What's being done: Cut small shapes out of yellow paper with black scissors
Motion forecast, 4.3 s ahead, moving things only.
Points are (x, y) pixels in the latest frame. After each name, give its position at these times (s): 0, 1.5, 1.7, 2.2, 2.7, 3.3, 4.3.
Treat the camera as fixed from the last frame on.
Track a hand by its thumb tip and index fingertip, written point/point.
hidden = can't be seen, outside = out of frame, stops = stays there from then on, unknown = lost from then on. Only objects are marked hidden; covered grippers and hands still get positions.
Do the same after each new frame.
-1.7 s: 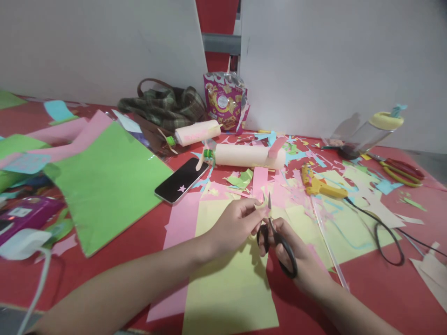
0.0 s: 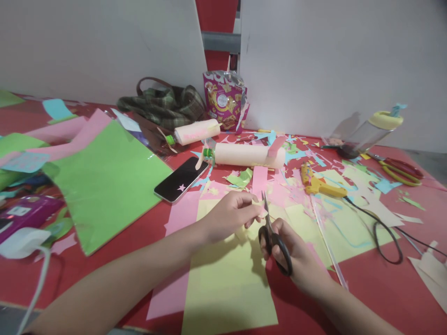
black-handled scissors: (270, 232) (289, 220) (290, 220) (290, 220) (278, 229) (274, 236) (272, 237)
small paper cutout: (262, 210) (267, 226) (268, 224) (271, 225) (255, 195) (262, 204) (258, 207)
left hand: (263, 209)/(257, 224) (264, 224)/(257, 236) (264, 222)/(258, 237) (269, 228)/(257, 238) (255, 194)/(245, 206) (261, 207)/(249, 219) (258, 209)/(247, 221)
right hand: (276, 246)/(277, 244) (270, 233)/(284, 226) (272, 230)/(285, 223) (272, 230)/(286, 223) (277, 246)/(278, 237) (284, 254)/(275, 244) (282, 253)/(272, 245)

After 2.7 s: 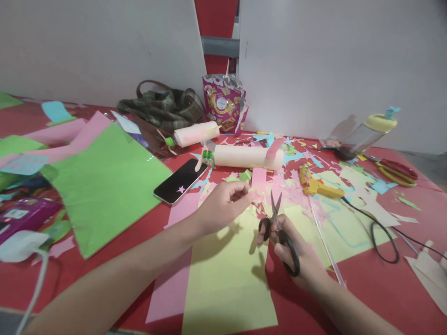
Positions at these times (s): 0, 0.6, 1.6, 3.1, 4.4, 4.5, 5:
black-handled scissors: (277, 230) (273, 236) (271, 237) (266, 238) (268, 236) stops
small paper cutout: (254, 196) (261, 205) (258, 208) (254, 209) (256, 209) stops
left hand: (254, 195)/(244, 207) (260, 208)/(249, 220) (257, 209)/(246, 222) (251, 212)/(244, 224) (258, 213)/(243, 224) stops
right hand: (276, 246)/(276, 237) (283, 254)/(274, 244) (281, 253)/(271, 246) (273, 253)/(269, 249) (277, 253)/(272, 247) stops

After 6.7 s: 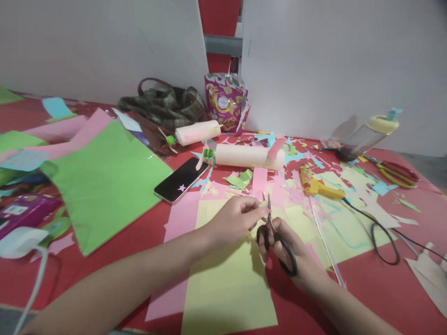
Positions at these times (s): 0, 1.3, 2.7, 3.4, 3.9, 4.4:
black-handled scissors: (272, 232) (288, 221) (278, 225) (272, 236) stops
small paper cutout: (265, 208) (270, 232) (261, 200) (260, 209) stops
left hand: (270, 207)/(260, 226) (270, 237)/(265, 247) (260, 202)/(250, 214) (260, 209)/(246, 219) stops
right hand: (278, 241)/(274, 241) (274, 233)/(285, 225) (287, 234)/(277, 233) (285, 256)/(273, 244) (287, 257)/(273, 247) (282, 255)/(271, 249)

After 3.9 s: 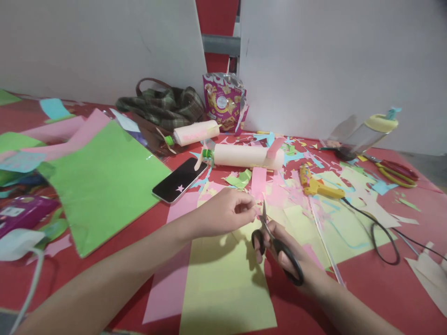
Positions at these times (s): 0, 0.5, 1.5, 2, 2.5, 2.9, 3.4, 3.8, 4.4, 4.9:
left hand: (257, 211)/(246, 222) (256, 210)/(244, 222) (253, 211)/(244, 224) (255, 213)/(244, 224) (260, 213)/(244, 224) (264, 210)/(262, 226) (264, 209)/(256, 225) (265, 214)/(261, 231) stops
right hand: (285, 258)/(271, 248) (281, 256)/(270, 250) (271, 252)/(268, 247) (274, 251)/(270, 247) (277, 249)/(271, 246) (279, 246)/(274, 243) (277, 244)/(272, 243) (274, 245)/(269, 246) (271, 246)/(269, 247) (268, 245)/(269, 246)

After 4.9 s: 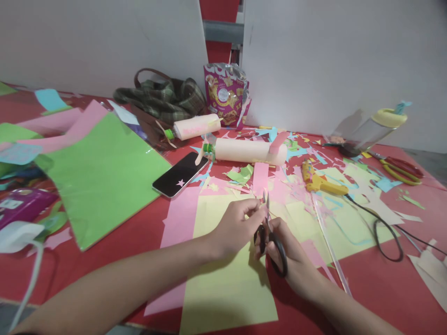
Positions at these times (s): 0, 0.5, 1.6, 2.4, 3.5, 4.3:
black-handled scissors: (270, 231) (273, 226) (290, 218) (274, 223) (275, 229) (273, 229)
small paper cutout: (264, 206) (265, 207) (267, 219) (260, 195) (264, 198) (263, 197)
left hand: (268, 211)/(263, 229) (268, 212)/(262, 229) (264, 215)/(262, 229) (261, 196)/(250, 210) (261, 202)/(249, 214) (259, 202)/(246, 212)
right hand: (271, 240)/(271, 242) (275, 234)/(277, 233) (273, 229)/(288, 218) (274, 235)/(278, 227) (284, 244)/(276, 236) (282, 245)/(276, 240)

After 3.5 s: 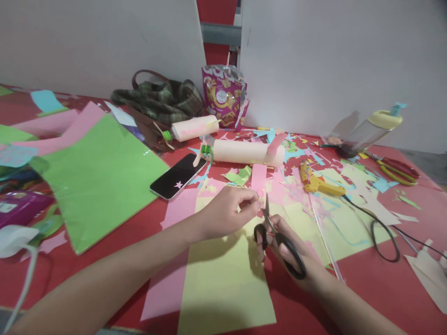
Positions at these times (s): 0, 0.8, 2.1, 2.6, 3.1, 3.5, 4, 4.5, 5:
black-handled scissors: (273, 231) (271, 231) (270, 232) (271, 230) (269, 231) (266, 234) (265, 234) (287, 217) (287, 220)
small paper cutout: (261, 200) (261, 199) (259, 201) (262, 205) (261, 206) (260, 207) (260, 208) (272, 230) (270, 227)
left hand: (259, 204)/(247, 216) (257, 203)/(243, 214) (258, 202)/(245, 214) (261, 204)/(251, 219) (263, 208)/(257, 227) (263, 211)/(258, 231) (264, 209)/(257, 230) (271, 231)/(262, 246) (267, 227)/(261, 243)
right hand: (282, 247)/(274, 238) (279, 247)/(273, 242) (276, 244)/(274, 239) (278, 241)/(274, 240) (274, 242)/(271, 239) (270, 241)/(268, 243) (267, 241)/(267, 241) (274, 228)/(283, 220) (269, 234)/(282, 221)

